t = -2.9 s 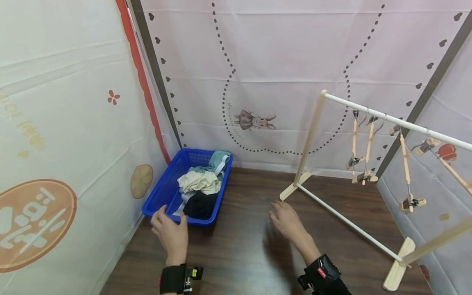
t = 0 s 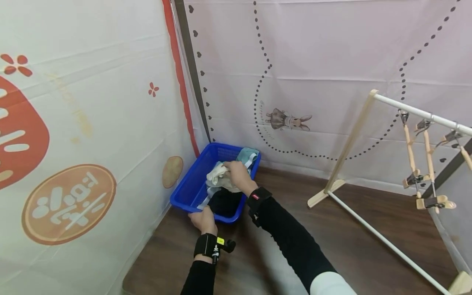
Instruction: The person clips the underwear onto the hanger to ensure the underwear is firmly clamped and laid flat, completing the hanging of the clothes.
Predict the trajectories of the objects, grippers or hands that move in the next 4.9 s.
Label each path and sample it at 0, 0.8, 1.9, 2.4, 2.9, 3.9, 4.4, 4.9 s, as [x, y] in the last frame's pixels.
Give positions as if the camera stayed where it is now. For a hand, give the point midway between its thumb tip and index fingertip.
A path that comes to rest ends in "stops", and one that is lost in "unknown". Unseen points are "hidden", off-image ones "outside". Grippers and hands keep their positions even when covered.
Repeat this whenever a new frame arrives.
cream underwear: [221, 177] [287, 209] [291, 222] [295, 222] [296, 222] [286, 214] [286, 208] [275, 217]
right hand: [216, 170] [281, 178] [293, 235] [283, 245] [285, 242] [302, 226] [309, 217] [298, 237]

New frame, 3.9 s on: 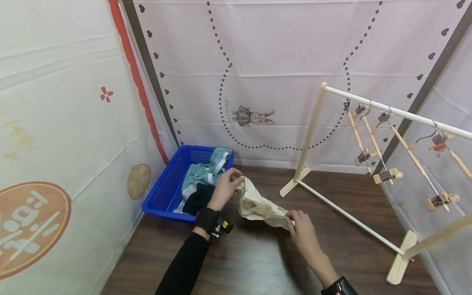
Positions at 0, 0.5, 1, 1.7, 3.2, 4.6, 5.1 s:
cream underwear: [260, 207] [258, 202] [249, 212] [251, 227] [247, 210] [242, 216] [242, 216]
left hand: [234, 177] [214, 157] [244, 148] [243, 198] [254, 214] [321, 174] [360, 158]
right hand: [276, 216] [280, 207] [273, 228] [260, 245] [260, 239] unknown

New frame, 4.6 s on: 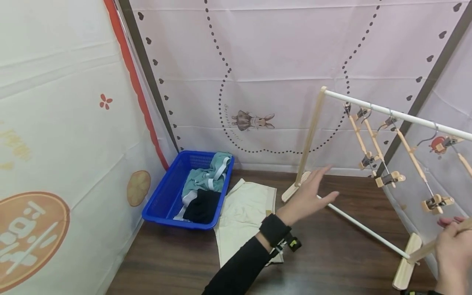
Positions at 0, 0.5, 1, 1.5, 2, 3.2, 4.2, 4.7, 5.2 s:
wooden clip hanger: [358, 136] [358, 136] [359, 137] [358, 135] [356, 123] [283, 213] stops
left hand: [323, 178] [362, 161] [365, 156] [362, 151] [354, 147] [284, 239] [281, 242] [264, 242] [260, 265]

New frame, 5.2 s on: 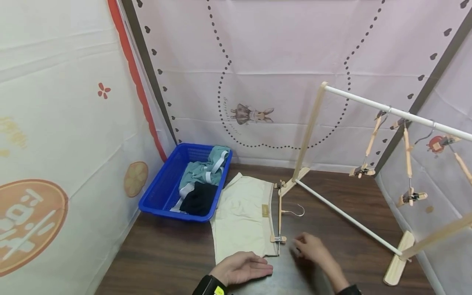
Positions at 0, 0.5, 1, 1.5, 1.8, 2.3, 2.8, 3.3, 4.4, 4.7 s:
left hand: [255, 259] [254, 248] [265, 240] [264, 240] [264, 241] [262, 241] [262, 241] [261, 239] [261, 242] [259, 244]

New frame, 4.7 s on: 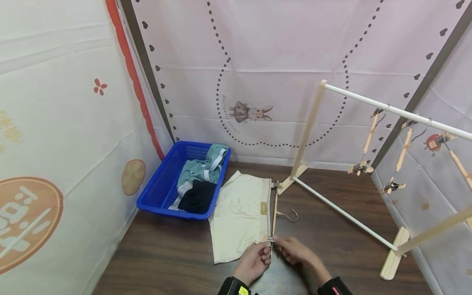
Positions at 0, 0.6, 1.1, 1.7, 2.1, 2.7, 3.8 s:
cream underwear: [239, 216] [240, 210] [233, 204] [252, 227] [252, 228] [249, 223] [250, 224]
left hand: [258, 242] [251, 226] [257, 191] [255, 176] [260, 185] [262, 175] [269, 173]
right hand: [268, 242] [274, 192] [271, 189] [271, 177] [271, 178] stops

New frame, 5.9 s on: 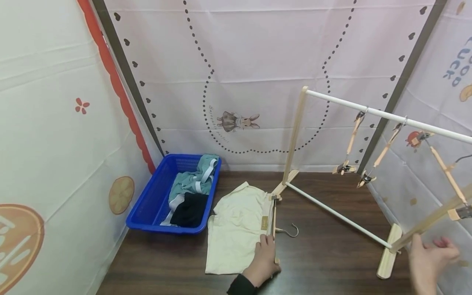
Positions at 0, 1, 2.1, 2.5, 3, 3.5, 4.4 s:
cream underwear: [237, 227] [237, 227] [234, 218] [271, 207] [297, 159] [304, 145] [312, 151]
wooden clip hanger: [274, 228] [274, 228] [260, 210] [272, 179] [299, 127] [309, 113] [314, 120]
left hand: [267, 252] [267, 261] [245, 224] [252, 192] [278, 140] [290, 125] [289, 134]
right hand: [416, 232] [420, 214] stops

